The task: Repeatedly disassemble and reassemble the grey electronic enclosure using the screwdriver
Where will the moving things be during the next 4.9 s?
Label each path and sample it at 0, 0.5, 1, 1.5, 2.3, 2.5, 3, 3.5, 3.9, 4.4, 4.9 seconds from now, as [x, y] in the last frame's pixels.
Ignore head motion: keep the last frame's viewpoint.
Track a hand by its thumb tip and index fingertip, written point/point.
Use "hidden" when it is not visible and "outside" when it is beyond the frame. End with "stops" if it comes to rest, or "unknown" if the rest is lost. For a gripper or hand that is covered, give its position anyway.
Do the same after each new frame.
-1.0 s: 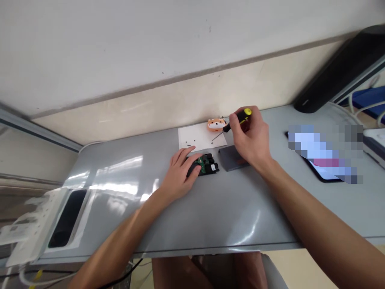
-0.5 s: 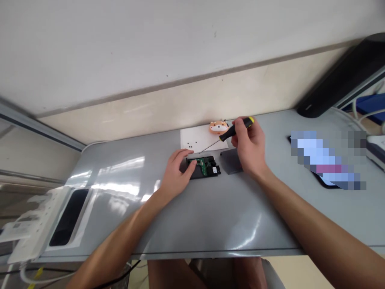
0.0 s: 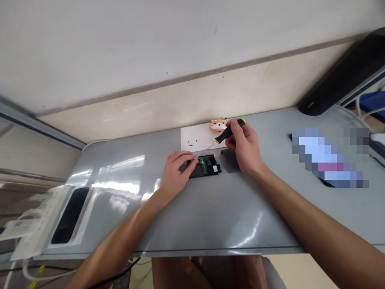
black and yellow screwdriver: [223, 136] [224, 138] [222, 139] [214, 143] [203, 144] [201, 142] [204, 147] [196, 146] [198, 145] stops
left hand: [194, 159]/[196, 159] [194, 160]/[196, 161] [187, 162]/[188, 143] [184, 157]/[191, 155] [188, 160]/[194, 162] [188, 160]/[195, 161] [188, 158]/[194, 161] [189, 159]/[194, 162] stops
right hand: [230, 116]/[229, 131] [232, 118]/[228, 132] [228, 125]/[227, 131] [211, 135]/[217, 136] [189, 147]/[202, 144] [186, 134]/[187, 131] [199, 116]/[205, 136] [183, 124]/[199, 132] [202, 120]/[199, 132] [211, 116]/[194, 130] [214, 114]/[196, 130]

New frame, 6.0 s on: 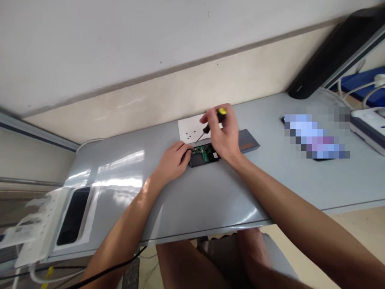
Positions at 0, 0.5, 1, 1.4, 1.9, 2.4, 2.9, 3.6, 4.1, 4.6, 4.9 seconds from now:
black and yellow screwdriver: [209, 126] [248, 142] [236, 152] [226, 150] [222, 124] [218, 129] [225, 126] [224, 136] [220, 131] [213, 136] [221, 127]
grey enclosure cover: [244, 142] [236, 147] [219, 156] [210, 156] [213, 155] [208, 149] [206, 144] [207, 145] [206, 145] [198, 145] [196, 145]
left hand: [189, 151]/[193, 151] [195, 169]/[196, 145] [203, 172]/[202, 148] [205, 172]/[202, 144] [206, 171]/[201, 150] [197, 156]/[197, 152] [193, 152]/[191, 142] [195, 156]/[197, 148] [193, 154]/[195, 152] [183, 150]/[187, 152] [179, 151]/[185, 145]
right hand: [209, 106]/[209, 115] [237, 158]/[231, 137] [222, 164]/[215, 151] [211, 163]/[203, 148] [232, 112]/[222, 124] [222, 122]/[217, 130] [241, 112]/[230, 125] [235, 119]/[227, 133] [227, 121]/[221, 129] [218, 132]/[212, 135] [238, 115]/[227, 125]

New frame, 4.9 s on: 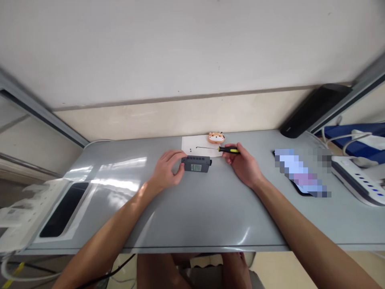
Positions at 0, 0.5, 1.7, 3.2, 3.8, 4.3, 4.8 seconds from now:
black and yellow screwdriver: [221, 149] [231, 154] [216, 151] [227, 146] [221, 150] [218, 156] [218, 156]
enclosure base with circuit board: [197, 166] [202, 166] [203, 168] [207, 170] hidden hidden hidden
grey enclosure cover: [197, 161] [202, 161] [202, 163] [207, 173] [206, 168] stops
left hand: [181, 163]/[187, 159] [195, 162]/[200, 163] [194, 166]/[209, 164] [200, 185]/[199, 169] [192, 165]/[194, 170] [186, 160]/[193, 160] [193, 170]/[193, 162]
right hand: [235, 141]/[226, 148] [240, 145]/[241, 150] [221, 149]/[217, 149] [240, 139]/[233, 146] [240, 143]/[228, 148] [236, 146]/[225, 153] [236, 146]/[225, 152]

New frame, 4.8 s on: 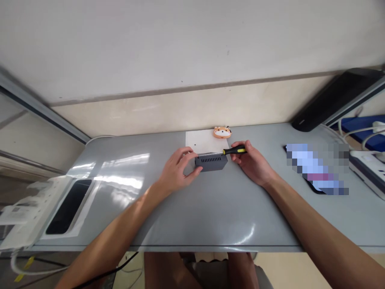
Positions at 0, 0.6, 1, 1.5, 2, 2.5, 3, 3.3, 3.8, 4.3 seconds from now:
black and yellow screwdriver: [226, 151] [226, 147] [217, 149] [233, 141] [249, 144] [246, 147] [250, 145] [253, 143] [254, 146] [257, 159]
left hand: [198, 166]/[198, 157] [198, 166]/[198, 161] [195, 165]/[197, 161] [182, 154]/[188, 154] [193, 159]/[198, 160] [213, 160]/[221, 157] [211, 159]/[218, 158] [213, 160]/[219, 156] [213, 161]/[219, 157] [202, 164]/[208, 151]
right hand: [246, 140]/[233, 147] [246, 139]/[233, 145] [220, 152]/[216, 149] [251, 134]/[237, 140] [264, 129]/[258, 140] [259, 133]/[257, 142] [262, 133]/[262, 142] [265, 133]/[263, 141] [268, 134]/[263, 145] [283, 145]/[266, 156]

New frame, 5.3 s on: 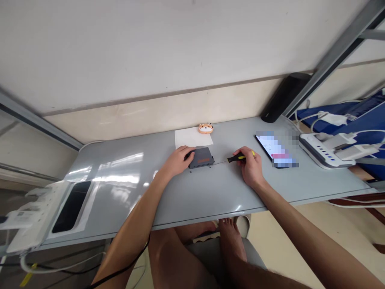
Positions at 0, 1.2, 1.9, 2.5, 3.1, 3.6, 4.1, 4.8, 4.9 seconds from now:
black and yellow screwdriver: [233, 159] [237, 159] [234, 157] [233, 156] [233, 153] [228, 158] [226, 159] [218, 171] [219, 171]
grey enclosure cover: [201, 157] [201, 157] [204, 155] [198, 158] [200, 160] [190, 167] stops
left hand: [192, 153]/[197, 150] [190, 152]/[197, 153] [207, 159]/[206, 162] [184, 141]/[184, 143] [198, 157]/[198, 151] [191, 151]/[199, 155] stops
right hand: [241, 145]/[235, 156] [242, 150]/[237, 158] [246, 146]/[241, 152] [244, 146]/[237, 153] [245, 144]/[238, 151] [235, 148]/[230, 156] [233, 150]/[229, 158] [223, 164]/[217, 171] [225, 162]/[219, 170]

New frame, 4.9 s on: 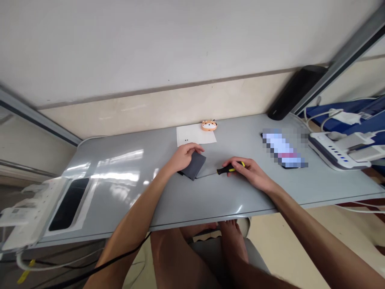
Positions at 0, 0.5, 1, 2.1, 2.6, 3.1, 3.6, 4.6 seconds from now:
black and yellow screwdriver: [223, 170] [231, 163] [230, 153] [230, 156] [232, 155] stops
left hand: [193, 149]/[203, 153] [200, 152]/[205, 153] [205, 156]/[205, 156] [184, 142]/[186, 144] [182, 143]/[186, 143] [177, 146]/[189, 142] [177, 149]/[191, 145] [189, 178]/[199, 160]
right hand: [230, 162]/[222, 169] [240, 152]/[232, 160] [244, 147]/[233, 153] [241, 148]/[231, 154] [243, 147]/[233, 153] [242, 147]/[234, 153] [243, 146]/[235, 152] [247, 145]/[237, 151]

